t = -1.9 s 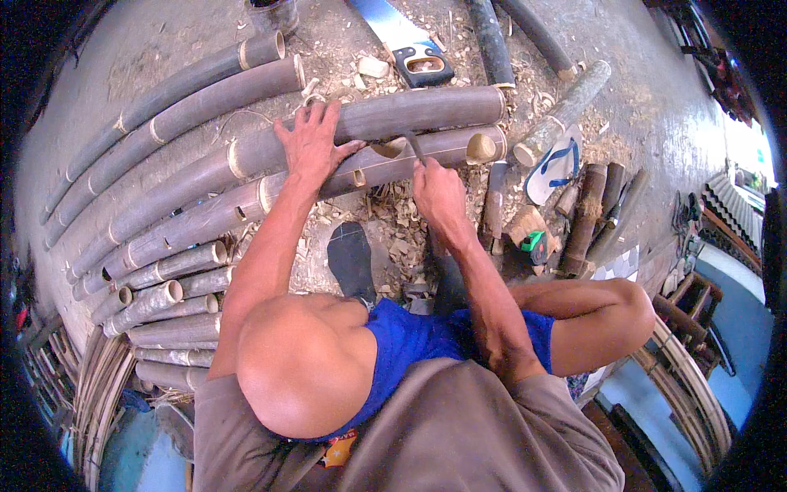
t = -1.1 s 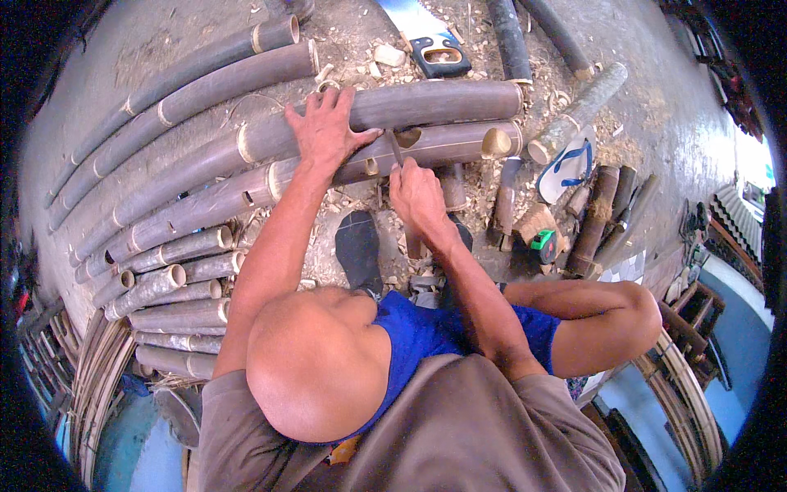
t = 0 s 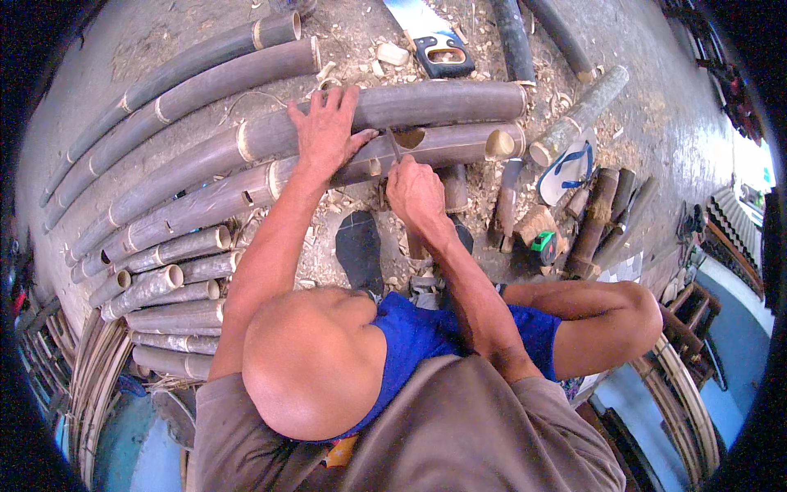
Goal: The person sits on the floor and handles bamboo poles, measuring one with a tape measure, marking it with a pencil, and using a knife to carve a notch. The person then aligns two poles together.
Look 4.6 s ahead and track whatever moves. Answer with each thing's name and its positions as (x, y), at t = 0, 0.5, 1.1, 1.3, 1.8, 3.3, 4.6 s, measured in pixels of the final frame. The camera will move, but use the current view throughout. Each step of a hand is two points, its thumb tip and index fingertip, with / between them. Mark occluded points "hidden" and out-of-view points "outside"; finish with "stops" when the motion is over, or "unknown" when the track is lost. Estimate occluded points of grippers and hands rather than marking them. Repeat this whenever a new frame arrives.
knife with wooden handle: (396, 150) (424, 143) (395, 151) (394, 152) (427, 26) (386, 126) (462, 88)
left hand: (368, 132)/(354, 87) (373, 132)/(356, 86) (374, 133)/(352, 86) (373, 134)/(351, 87) (379, 131)/(357, 84) (272, 301)/(255, 295) (279, 212)/(258, 135)
right hand: (392, 167)/(403, 174) (414, 149)/(425, 156) (390, 169)/(402, 173) (390, 168)/(401, 174) (419, 44)/(433, 46) (332, 132)/(353, 102) (453, 97)/(460, 92)

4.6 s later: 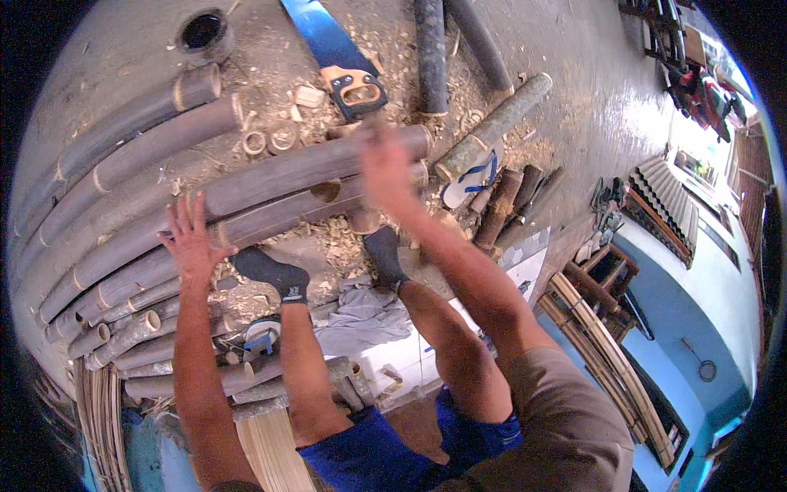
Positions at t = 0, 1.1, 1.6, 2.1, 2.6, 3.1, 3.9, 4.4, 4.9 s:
knife with wooden handle: (375, 135) (333, 258) (306, 172) (310, 150) (319, 136) (317, 145) (299, 161) (308, 169) (285, 93)
white flip-flop with blue straps: (472, 178) (323, 256) (307, 256) stops
white flip-flop with blue straps: (262, 337) (262, 337) (263, 335) (263, 332) (260, 296) (232, 287) stops
left hand: (227, 253)/(196, 193) (233, 240)/(203, 182) (241, 235)/(208, 184) (271, 329)/(265, 331) (254, 307)/(260, 306) (298, 371)/(297, 364) (342, 430)/(341, 424) (187, 311)/(144, 284) (168, 279)/(139, 219)
right hand: (366, 147)/(373, 137) (343, 263)/(343, 253) (294, 173)/(290, 147) (306, 162)/(305, 135) (313, 148)/(315, 130) (305, 154)/(298, 133) (302, 174)/(294, 147) (303, 177)/(294, 152) (267, 94)/(284, 96)

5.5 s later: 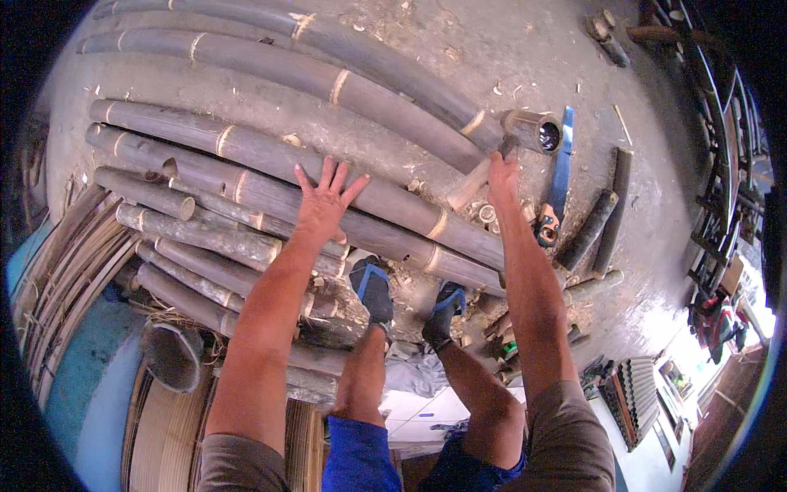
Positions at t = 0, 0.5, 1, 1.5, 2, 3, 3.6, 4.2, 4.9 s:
knife with wooden handle: (489, 167) (417, 201) (415, 208) (409, 202) (416, 206) (274, 43) (214, 2) (101, 123) (96, 108)
long plain bamboo pole: (326, 175) (326, 175) (326, 175) (326, 175) (326, 175) (326, 175) (326, 175) (326, 175) (291, 137)
long bamboo pole with carved holes: (301, 209) (301, 209) (301, 209) (301, 209) (301, 209) (301, 209) (301, 209) (301, 209) (271, 178)
long brown bamboo pole: (338, 86) (173, 30) stops
left hand: (341, 241)/(366, 175) (345, 239)/(370, 176) (284, 177)/(235, 175) (267, 140)/(211, 178) (267, 139)/(211, 179) (286, 142)/(234, 175) (288, 141)/(239, 170) (313, 135)/(268, 166) (329, 139)/(278, 167)
right hand: (491, 151)/(493, 151) (415, 208)/(415, 188) (408, 216)/(411, 188) (404, 214)/(406, 186) (409, 220)/(408, 190) (273, 49)/(283, 43) (207, 12)/(225, 9) (105, 121)/(97, 134) (94, 123)/(103, 112)

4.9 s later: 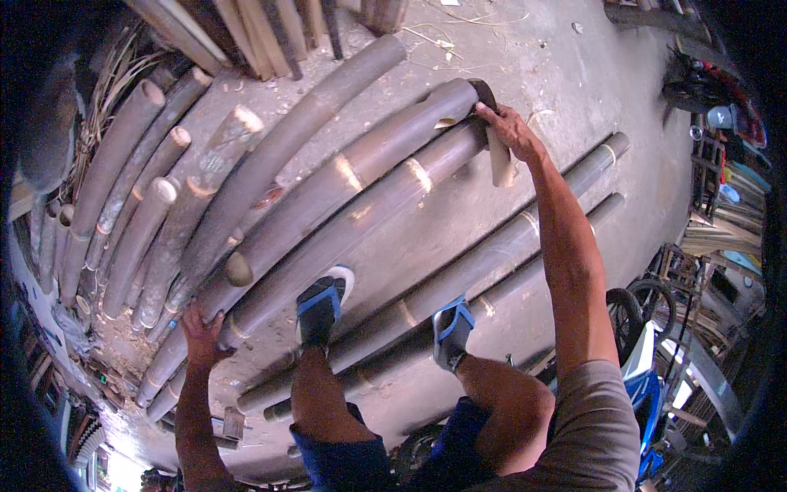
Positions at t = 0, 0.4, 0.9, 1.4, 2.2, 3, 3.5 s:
knife with wooden handle: (494, 123) (485, 125) (479, 116) (485, 116) (468, 161) (451, 153) (441, 151)
long plain bamboo pole: (240, 326) (236, 310) (262, 326) (282, 288) stops
long bamboo pole with carved holes: (211, 301) (202, 297) (232, 312) (235, 299) stops
left hand: (231, 354)/(218, 311) (221, 353)/(205, 309) (262, 315)/(231, 279) (303, 279)/(269, 218) (306, 281)/(274, 228) stops
right hand: (479, 106)/(478, 115) (464, 95)/(463, 105) (462, 88)/(463, 102) (465, 90)/(467, 101) (473, 168)/(474, 167) (454, 162)/(463, 162) (449, 160)/(457, 163)

